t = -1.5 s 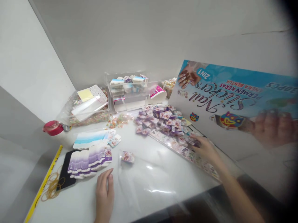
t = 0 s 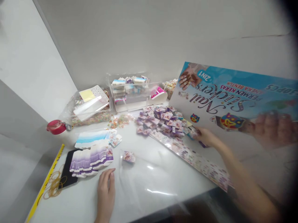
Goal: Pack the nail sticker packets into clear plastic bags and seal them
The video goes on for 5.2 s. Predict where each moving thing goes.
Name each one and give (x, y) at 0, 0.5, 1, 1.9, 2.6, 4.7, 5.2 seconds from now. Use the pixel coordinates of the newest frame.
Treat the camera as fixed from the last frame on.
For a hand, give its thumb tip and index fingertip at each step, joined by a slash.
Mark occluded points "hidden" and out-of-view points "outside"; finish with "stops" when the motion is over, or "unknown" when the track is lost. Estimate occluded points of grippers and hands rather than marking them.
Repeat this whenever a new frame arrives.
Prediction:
clear plastic bag: (145, 185) (145, 185) (145, 185) hidden (141, 178) (143, 176) (143, 176)
purple nail sticker packet: hidden (192, 133) (191, 132) (130, 171) (129, 166) (127, 162) (127, 162)
left hand: (113, 175)/(114, 170) (113, 175)/(115, 171) (130, 182)/(127, 176) unknown
right hand: (193, 136)/(192, 130) (199, 136)/(190, 132) (191, 138)/(190, 134) (136, 174)/(129, 169) (133, 174)/(134, 161) unknown

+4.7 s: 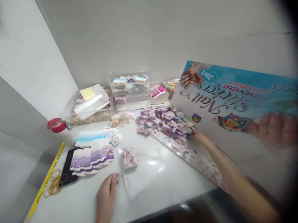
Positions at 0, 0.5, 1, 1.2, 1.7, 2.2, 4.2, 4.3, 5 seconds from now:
purple nail sticker packet: hidden (181, 141) (176, 145) (153, 168) (135, 176) (126, 172) stops
blue nail sticker packet: hidden hidden hidden hidden hidden hidden hidden (178, 108) (170, 116)

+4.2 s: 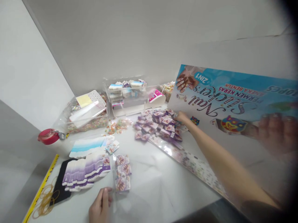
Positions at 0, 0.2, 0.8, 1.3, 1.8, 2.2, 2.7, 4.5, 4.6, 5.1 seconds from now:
clear plastic bag: (139, 188) (139, 189) (139, 188) (139, 190) (140, 191) (140, 193) (138, 197) (140, 193) (140, 195) (143, 178)
purple nail sticker packet: (122, 160) (122, 160) (122, 160) (122, 160) (122, 160) (122, 160) (122, 160) (122, 160) (122, 160) (134, 156)
purple nail sticker packet: (123, 170) (123, 170) (123, 170) (123, 170) (123, 170) (123, 170) (123, 170) (123, 170) (123, 170) (132, 164)
purple nail sticker packet: (123, 183) (123, 183) (123, 183) (123, 183) (123, 183) (123, 183) (123, 183) (123, 183) (123, 183) (129, 174)
blue nail sticker packet: hidden (175, 111) (168, 121) (145, 191) (136, 202) (132, 202) (123, 205) (123, 205) (123, 205) (127, 185)
left hand: (108, 190)/(111, 193) (108, 191)/(111, 193) (108, 191)/(111, 187) (114, 196)/(115, 183) (115, 205)/(116, 190) (114, 208)/(115, 194) (110, 208)/(109, 197) (113, 211)/(110, 194) (120, 222)/(110, 194) (130, 196)/(127, 168)

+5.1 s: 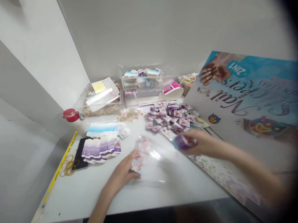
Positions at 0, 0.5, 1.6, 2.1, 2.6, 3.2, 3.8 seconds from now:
clear plastic bag: (151, 162) (146, 169) (147, 171) (146, 170) (146, 172) (144, 170) (146, 169)
purple nail sticker packet: (145, 142) (150, 142) (151, 145) (151, 145) (151, 145) (151, 145) (147, 144)
blue nail sticker packet: (136, 165) (135, 159) (132, 156) (132, 156) (132, 156) (132, 156) (131, 160)
purple nail sticker packet: (184, 142) (147, 178) (135, 174) (133, 173) (128, 171) (126, 169) (124, 166)
left hand: (138, 174)/(137, 151) (143, 191)/(127, 176) (137, 198)/(138, 202) (132, 187)/(131, 181) (131, 187)/(134, 189) (132, 188)/(134, 195) (138, 195)/(142, 202)
right hand: (183, 156)/(182, 153) (152, 185)/(143, 178) (138, 183)/(134, 168) (138, 183)/(134, 172) (133, 181)/(126, 171) (138, 182)/(133, 174) (136, 179)/(136, 180)

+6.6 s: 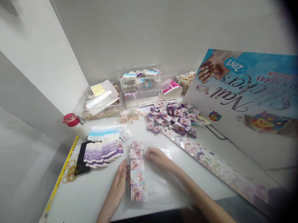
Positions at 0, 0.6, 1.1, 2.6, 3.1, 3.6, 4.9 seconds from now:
blue nail sticker packet: hidden hidden hidden hidden hidden (202, 116) (147, 148)
left hand: (124, 167)/(125, 159) (126, 153)/(125, 149) (126, 156)/(125, 149) (122, 163)/(123, 157) (123, 164)/(124, 157) (124, 164)/(124, 157) (126, 166)/(126, 155)
right hand: (150, 157)/(148, 158) (143, 155)/(140, 152) (153, 155)/(144, 150) (192, 132)/(190, 128) (197, 127)/(195, 120) (199, 118)/(203, 111) (152, 153)/(146, 145)

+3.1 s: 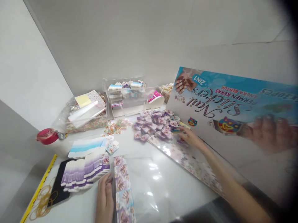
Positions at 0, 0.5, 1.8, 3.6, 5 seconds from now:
blue nail sticker packet: hidden (183, 123) (135, 160) (129, 158) (129, 158)
right hand: (179, 134)/(177, 127) (181, 125)/(183, 119) (140, 166)/(133, 157) unknown

